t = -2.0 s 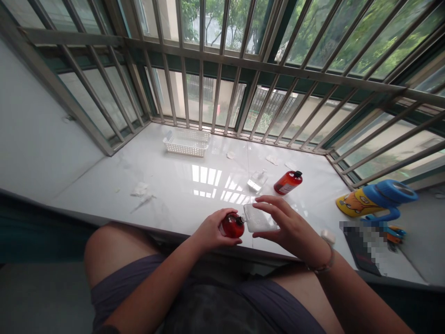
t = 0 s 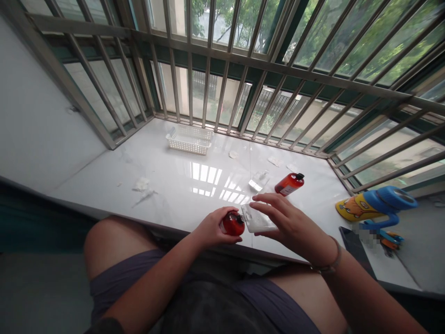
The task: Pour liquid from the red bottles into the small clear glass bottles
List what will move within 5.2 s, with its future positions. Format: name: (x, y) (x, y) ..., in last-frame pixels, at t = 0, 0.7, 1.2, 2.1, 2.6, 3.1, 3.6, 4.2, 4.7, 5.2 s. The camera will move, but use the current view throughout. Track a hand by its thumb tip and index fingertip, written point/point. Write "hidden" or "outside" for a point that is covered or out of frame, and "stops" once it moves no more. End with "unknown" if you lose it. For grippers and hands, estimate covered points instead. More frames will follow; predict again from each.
red bottle with label: (232, 224) (223, 213) (217, 202) stops
square clear glass bottle: (258, 218) (255, 224) (257, 219) (274, 215) (274, 215) (274, 215) (270, 219) stops
white spray pump top: (146, 197) (146, 197) (146, 197) (245, 214) (284, 244) (284, 214) (266, 215) stops
left hand: (241, 243)/(238, 211) (231, 225)/(224, 200) (195, 195)/(190, 180) (230, 218)/(231, 206) (266, 250)/(278, 240) (254, 233)/(257, 205) (251, 226)/(258, 206) stops
right hand: (257, 228)/(249, 205) (247, 229)/(257, 212) (249, 224)/(262, 209) (261, 239)/(266, 222) (268, 243)/(269, 232) (273, 216)/(274, 208) (256, 223)/(267, 207) (256, 228)/(274, 213) (260, 225)/(275, 215) (260, 220)/(274, 209)

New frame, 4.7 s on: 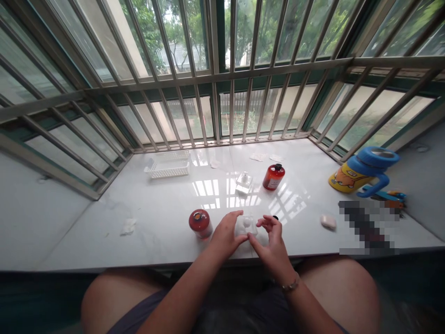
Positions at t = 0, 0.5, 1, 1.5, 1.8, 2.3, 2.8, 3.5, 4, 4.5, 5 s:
red bottle with label: (201, 224) (201, 224) (201, 224) (200, 222) (200, 221) (222, 225) (222, 225) (221, 225) (221, 225) (221, 227) (221, 229)
square clear glass bottle: (247, 228) (247, 228) (244, 227) (283, 199) (288, 205) (283, 206) stops
black screw cap: (276, 218) (276, 218) (276, 218) (276, 218) (276, 218) (273, 220) (240, 221) (221, 222) stops
white spray pump top: (248, 223) (247, 223) (245, 221) (289, 192) (292, 198) stops
left hand: (245, 236)/(244, 213) (246, 235)/(244, 213) (246, 234)/(241, 213) (226, 231)/(212, 211) (210, 218)/(201, 205) (233, 228)/(228, 215) (233, 230)/(228, 215) (233, 231)/(229, 217) (233, 231)/(228, 215) (234, 233)/(227, 212) (234, 236)/(219, 209)
right hand: (250, 233)/(263, 217) (248, 228)/(260, 211) (243, 224)/(255, 218) (282, 196)/(301, 191) (288, 199)/(303, 192) (267, 221)/(269, 215) (238, 225)/(241, 217) (226, 228)/(227, 219) (229, 231)/(232, 217) (227, 229)/(221, 220) (224, 229)/(222, 225)

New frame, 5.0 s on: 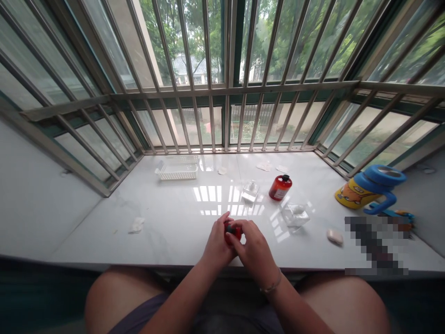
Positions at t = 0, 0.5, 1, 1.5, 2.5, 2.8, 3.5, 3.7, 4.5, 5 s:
red bottle with label: (233, 233) (269, 217) (268, 211) (268, 211) (268, 211) (268, 211) (268, 211) (271, 210) (246, 185) (246, 185)
square clear glass bottle: (296, 216) (296, 216) (296, 216) (296, 216) (296, 216) (296, 216) (296, 216) (296, 216) (286, 208) (270, 185)
square clear glass bottle: (250, 193) (250, 193) (250, 193) (229, 191) (185, 220) (190, 217) stops
black screw cap: (230, 229) (279, 208) (263, 190) (250, 177) stops
white spray pump top: (252, 186) (252, 186) (252, 186) (230, 195) (184, 216) (188, 213) stops
left hand: (241, 243)/(228, 215) (197, 237)/(191, 224) (180, 234)/(174, 225) (148, 228)/(144, 223) (194, 221)/(179, 205) (197, 216)/(190, 208) (197, 216)/(191, 210) stops
right hand: (233, 234)/(232, 229) (275, 208)/(282, 204) (254, 191)/(256, 181) (225, 196)/(230, 180) (220, 216)/(216, 201) (283, 181)/(287, 174) (241, 198)/(239, 184) (273, 216)/(267, 196) (293, 218)/(281, 198) (236, 197)/(235, 191)

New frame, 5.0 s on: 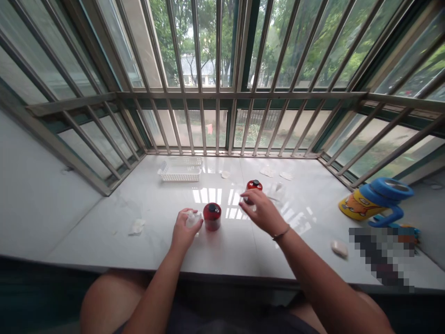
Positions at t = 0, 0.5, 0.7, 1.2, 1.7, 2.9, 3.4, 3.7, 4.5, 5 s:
red bottle with label: (212, 216) (215, 217) (240, 227) (294, 236) (264, 226) stops
square clear glass bottle: (193, 221) (193, 220) (194, 220) (193, 226) (199, 226) (200, 225) (200, 225) (200, 225) (200, 229) (200, 229)
black screw cap: (212, 208) (217, 211) (243, 220) (307, 231) (270, 220) stops
right hand: (242, 204)/(241, 197) (209, 223)/(212, 208) (237, 229)/(239, 215) (291, 226)/(303, 221) (257, 221)/(271, 216) (256, 222)/(266, 212) (256, 222)/(272, 218) (256, 222)/(268, 210) (256, 222)/(269, 215) (256, 222)/(268, 214)

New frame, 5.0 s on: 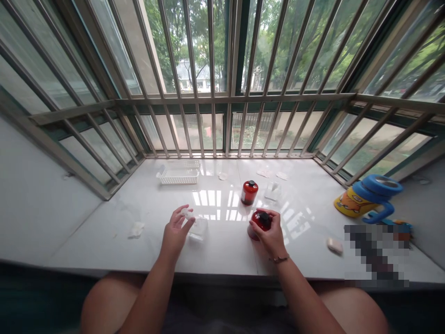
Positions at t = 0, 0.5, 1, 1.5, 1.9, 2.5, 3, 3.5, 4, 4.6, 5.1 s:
red bottle with label: (260, 224) (260, 224) (259, 224) (259, 224) (259, 224) (257, 224) (257, 224) (257, 224) (257, 224) (258, 222) (237, 244)
square clear glass bottle: (198, 230) (198, 230) (198, 230) (198, 230) (198, 230) (198, 227) (197, 228) (224, 245) (264, 252) (296, 243) (269, 244)
black screw cap: (264, 217) (264, 217) (264, 218) (264, 217) (264, 216) (285, 214) (292, 232) (296, 232) stops
white spray pump top: (187, 214) (179, 213) (144, 228) stops
left hand: (194, 217)/(192, 215) (185, 217)/(184, 213) (144, 227)/(146, 219) (150, 223)/(147, 213) (187, 221)/(185, 211) (205, 234)/(195, 213) (205, 236)/(193, 215) (231, 269)/(222, 220) (266, 292)/(258, 224) (270, 237)/(256, 213) (240, 259)/(239, 230)
right hand: (252, 222)/(264, 213) (251, 222)/(264, 213) (252, 222)/(265, 213) (252, 221)/(260, 212) (253, 223)/(261, 211) (276, 212)/(279, 221) (290, 222)/(298, 241) (243, 277)/(245, 241) (251, 264)/(268, 237) (279, 248)/(304, 230) (259, 252)/(275, 229)

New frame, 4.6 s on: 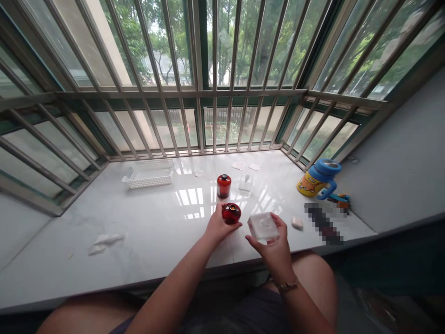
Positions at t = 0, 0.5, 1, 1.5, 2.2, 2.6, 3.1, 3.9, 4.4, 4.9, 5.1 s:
red bottle with label: (231, 214) (212, 239) (208, 247) (206, 247) (204, 246) stops
square clear glass bottle: (263, 227) (241, 233) (230, 235) (227, 234) (222, 232) (220, 231) (220, 230) (220, 229) stops
left hand: (242, 227)/(229, 206) (215, 253)/(213, 225) (216, 269)/(211, 234) (214, 264)/(210, 234) (211, 263)/(207, 232) (210, 263)/(206, 232) stops
right hand: (249, 235)/(270, 215) (232, 243)/(246, 218) (233, 245)/(231, 219) (232, 241)/(225, 219) (230, 238)/(219, 218) (229, 236)/(217, 217) (228, 235)/(216, 217) (229, 233)/(215, 216) (228, 231)/(215, 215) (227, 229)/(213, 215) (228, 227)/(213, 214)

